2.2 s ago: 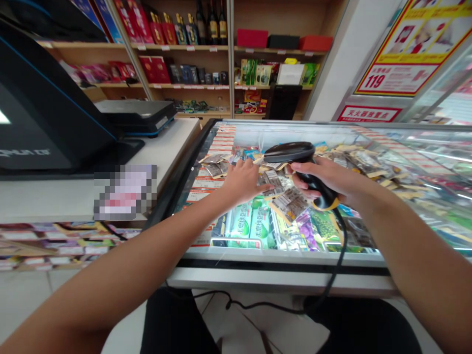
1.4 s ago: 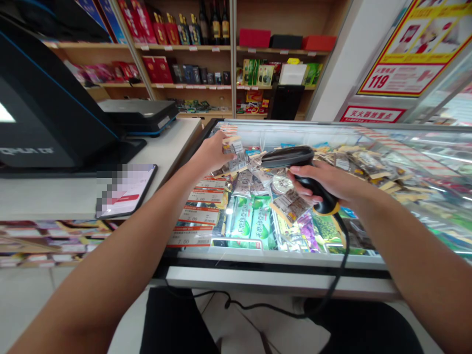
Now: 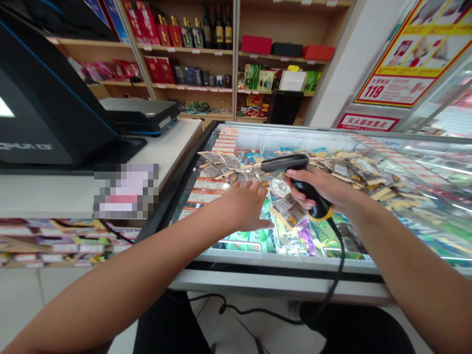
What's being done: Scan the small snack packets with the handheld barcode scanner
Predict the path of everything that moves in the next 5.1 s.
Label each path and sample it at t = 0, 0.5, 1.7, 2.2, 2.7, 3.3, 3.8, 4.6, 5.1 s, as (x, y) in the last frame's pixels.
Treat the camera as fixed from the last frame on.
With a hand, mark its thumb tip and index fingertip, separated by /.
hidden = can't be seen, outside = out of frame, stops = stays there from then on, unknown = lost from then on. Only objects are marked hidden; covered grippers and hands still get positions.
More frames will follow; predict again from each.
black and yellow barcode scanner: (299, 178) (311, 167) (302, 168) (305, 173) (298, 174) (301, 183) (325, 173) (304, 174) (313, 173)
small brown snack packet: (251, 175) (241, 180) hidden hidden hidden hidden hidden hidden hidden
small brown snack packet: (289, 210) (297, 208) (247, 182) (239, 184) hidden hidden hidden hidden hidden
small brown snack packet: hidden hidden hidden (275, 174) (260, 169) (257, 168) (241, 163) hidden hidden
small brown snack packet: hidden hidden hidden hidden hidden hidden (311, 196) (291, 193) (261, 181)
left hand: (273, 225)/(263, 194) (288, 226)/(287, 205) (281, 211)/(259, 192) (298, 214)/(287, 180) (277, 202)/(267, 175) (280, 210)/(269, 179) (271, 196)/(248, 175) (298, 256)/(291, 213) (285, 244)/(270, 197)
right hand: (285, 173)/(291, 185) (300, 156)/(298, 167) (285, 165)/(290, 175) (288, 173)/(295, 182) (284, 177)/(293, 186) (286, 172)/(295, 195) (304, 163)/(310, 183) (294, 161)/(293, 175) (302, 161)/(301, 177)

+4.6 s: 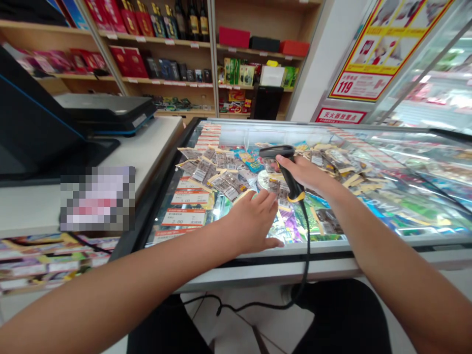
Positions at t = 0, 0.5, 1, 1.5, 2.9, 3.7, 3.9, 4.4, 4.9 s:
black and yellow barcode scanner: (285, 167) (292, 166) (294, 182) (286, 171) (294, 173) (349, 205) (331, 202) (303, 178) (303, 191)
small brown snack packet: (274, 186) (245, 177) (236, 170) hidden hidden hidden hidden hidden hidden
small brown snack packet: hidden hidden hidden (267, 171) (256, 177) (227, 165) (236, 176) stops
left hand: (283, 245)/(275, 205) (271, 235)/(255, 191) (267, 228)/(249, 185) (265, 209)/(259, 175) (289, 239)/(273, 188) (266, 204)/(244, 180) (281, 219)/(274, 199) (295, 247)/(280, 203) (293, 251)/(274, 213)
right hand: (275, 156)/(275, 169) (282, 155)/(282, 170) (279, 171)/(287, 192) (278, 160)/(278, 175) (279, 159)/(286, 178) (329, 193)/(339, 212) (316, 189)/(318, 209) (289, 170)/(294, 181) (286, 188)/(296, 193)

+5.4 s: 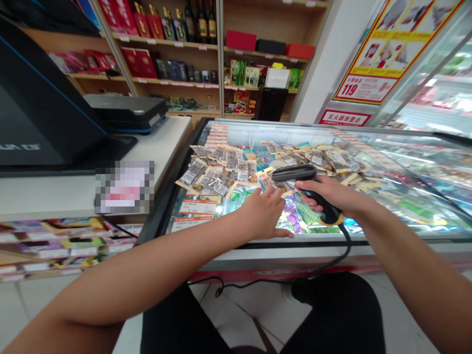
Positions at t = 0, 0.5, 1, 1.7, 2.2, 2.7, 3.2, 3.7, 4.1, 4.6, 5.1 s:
black and yellow barcode scanner: (308, 188) (312, 186) (312, 187) (308, 172) (313, 164) (299, 171) (291, 171) (299, 153) (304, 153) (288, 164) (288, 164)
small brown snack packet: (271, 181) (271, 182) (270, 180) (271, 181) (271, 180) (271, 182) (270, 181) (275, 164) (251, 149) (245, 144) (243, 148)
left hand: (295, 238)/(279, 204) (296, 240)/(280, 206) (299, 244)/(281, 206) (298, 244)/(282, 206) (298, 243)/(282, 206) (297, 243)/(282, 206) (297, 245)/(283, 205) (277, 170)/(266, 161) (251, 149)/(243, 153) (249, 149)/(241, 153) (243, 148)/(235, 148)
right hand: (293, 184)/(304, 193) (294, 183)/(308, 195) (295, 183)/(308, 196) (289, 167)/(302, 178) (293, 158)/(304, 167) (282, 167)/(295, 177) (280, 178)/(285, 172) (280, 162)/(292, 161) (291, 157)/(288, 158) (273, 173)/(285, 179) (274, 172)/(281, 183)

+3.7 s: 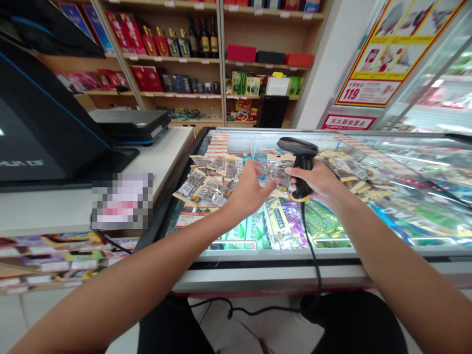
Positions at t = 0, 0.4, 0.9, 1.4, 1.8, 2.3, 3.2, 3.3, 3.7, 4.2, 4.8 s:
black and yellow barcode scanner: (301, 163) (305, 164) (289, 175) (289, 176) (322, 193) (362, 214) (320, 209) (320, 204) (355, 198) (329, 200) (384, 218)
small brown snack packet: (276, 175) (250, 159) (244, 155) (243, 158) (234, 161) hidden hidden hidden hidden hidden hidden
small brown snack packet: hidden hidden hidden hidden hidden hidden (296, 211) (293, 210) (280, 180) (272, 180) (219, 157)
left hand: (277, 182)/(266, 171) (251, 159)/(243, 164) (249, 159)/(241, 163) (242, 158)/(235, 158) (244, 169)/(239, 160) (262, 197)/(254, 187) (281, 222)/(294, 201) (282, 222)/(295, 201) (274, 181)/(272, 190) (263, 173)/(261, 185) (220, 151)/(220, 144)
right hand: (281, 173)/(293, 171) (291, 169)/(289, 169) (273, 185)/(286, 191) (274, 184)/(283, 195) unknown

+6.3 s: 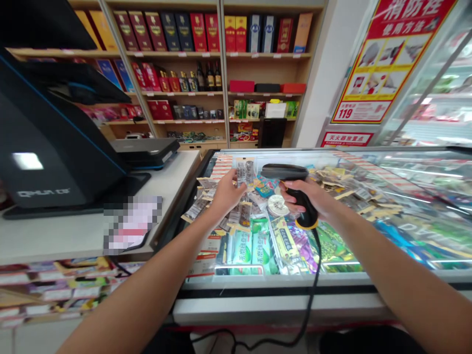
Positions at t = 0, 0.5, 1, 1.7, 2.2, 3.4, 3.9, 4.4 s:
black and yellow barcode scanner: (294, 187) (300, 187) (351, 156) (327, 171) (305, 187) (323, 174) (321, 174) (311, 186)
small brown snack packet: (245, 172) (245, 177) (251, 189) hidden hidden hidden hidden hidden
small brown snack packet: hidden hidden hidden (276, 173) (244, 164) hidden hidden hidden
small brown snack packet: hidden hidden hidden hidden hidden (296, 179) (291, 190) (259, 175)
left hand: (244, 185)/(245, 177) (243, 186)/(243, 175) (256, 195)/(255, 187) (275, 176)/(270, 168) (251, 172)/(249, 163) (295, 183)/(284, 174) (285, 189)/(286, 188) (259, 183)/(256, 176)
right hand: (284, 184)/(287, 192) (289, 183)/(291, 190) (346, 144)/(337, 155) (317, 162)/(318, 169) (293, 186)/(300, 190) (311, 167)/(314, 174) (310, 168)/(314, 174) (298, 182)/(303, 191)

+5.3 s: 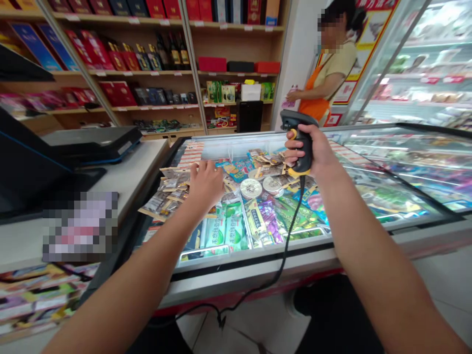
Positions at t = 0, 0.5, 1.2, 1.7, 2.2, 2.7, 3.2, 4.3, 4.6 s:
black and yellow barcode scanner: (302, 138) (295, 143) (267, 167) (264, 171) (294, 149) (292, 147) (287, 152) (268, 165) (268, 162)
small brown snack packet: hidden (266, 161) (215, 171) (218, 173) (203, 170) (188, 176) (188, 176) hidden hidden
small brown snack packet: hidden hidden hidden hidden hidden (262, 157) (261, 158) (223, 153) (185, 150)
left hand: (219, 179)/(220, 176) (268, 174)/(270, 171) (206, 148)/(224, 166) (217, 154)/(228, 169) (199, 166)/(192, 164) (263, 161)/(256, 155) (260, 167)/(259, 166) (223, 160)/(221, 157) (185, 159)/(191, 151)
right hand: (294, 123)/(294, 136) (286, 133)/(287, 141) (256, 164)/(262, 173) (254, 171)/(261, 182) (284, 143)/(285, 149) (282, 139)/(283, 146) (276, 143)/(278, 150) (255, 163)/(260, 170) (256, 157)/(260, 164)

